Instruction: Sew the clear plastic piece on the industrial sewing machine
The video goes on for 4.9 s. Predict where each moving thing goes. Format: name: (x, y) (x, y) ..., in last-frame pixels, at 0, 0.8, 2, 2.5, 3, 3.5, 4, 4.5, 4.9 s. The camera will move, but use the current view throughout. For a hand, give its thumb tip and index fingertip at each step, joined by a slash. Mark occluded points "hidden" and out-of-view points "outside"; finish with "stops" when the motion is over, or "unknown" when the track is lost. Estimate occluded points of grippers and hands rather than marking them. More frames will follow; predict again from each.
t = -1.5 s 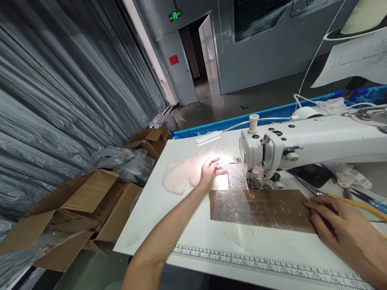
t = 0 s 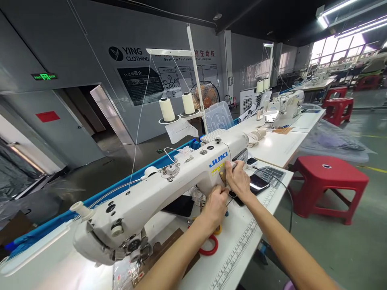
clear plastic piece: (124, 272) (124, 272) (124, 272) (132, 288) (141, 284) outside outside outside outside
left hand: (222, 200)/(233, 195) (221, 201)/(232, 197) outside/(208, 277) (101, 270)/(100, 273) (129, 236)/(129, 230) outside outside outside outside

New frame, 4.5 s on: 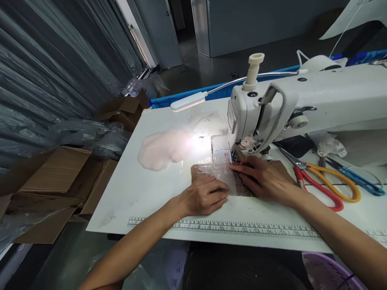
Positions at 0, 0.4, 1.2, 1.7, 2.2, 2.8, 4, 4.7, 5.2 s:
clear plastic piece: (224, 170) (223, 169) (223, 169) (224, 170) (227, 172) (226, 170) (226, 168) (225, 158) (226, 163)
left hand: (227, 200)/(228, 198) (226, 198)/(226, 197) (225, 198)/(225, 196) (226, 190)/(227, 179) (232, 170)/(230, 160) (231, 171)/(232, 159) (232, 178)/(233, 169) (230, 168)/(228, 158) (231, 173)/(231, 166)
right hand: (243, 176)/(230, 168) (244, 177)/(231, 172) (248, 178)/(233, 170) (246, 186)/(231, 182) (245, 180)/(233, 173) (247, 179)/(233, 172) (248, 179)/(234, 170) (257, 166)/(247, 167) (248, 176)/(236, 168)

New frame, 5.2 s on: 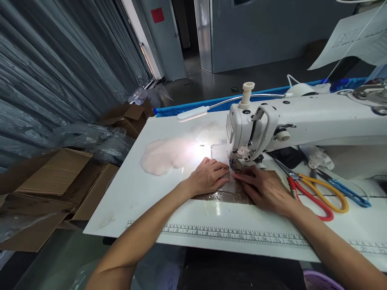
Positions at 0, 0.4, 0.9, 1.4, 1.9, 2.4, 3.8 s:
clear plastic piece: (224, 171) (224, 174) (225, 173) (225, 172) (224, 169) (222, 167) (220, 160)
left hand: (229, 180)/(230, 174) (228, 190)/(227, 188) (228, 186)/(229, 187) (230, 194)/(229, 193) (227, 199)/(229, 191) (226, 195)/(231, 181) (229, 187)/(228, 168)
right hand: (245, 184)/(234, 176) (244, 185)/(233, 178) (245, 183)/(233, 174) (244, 184)/(233, 175) (242, 184)/(233, 176) (241, 182)/(232, 172) (249, 172)/(245, 170)

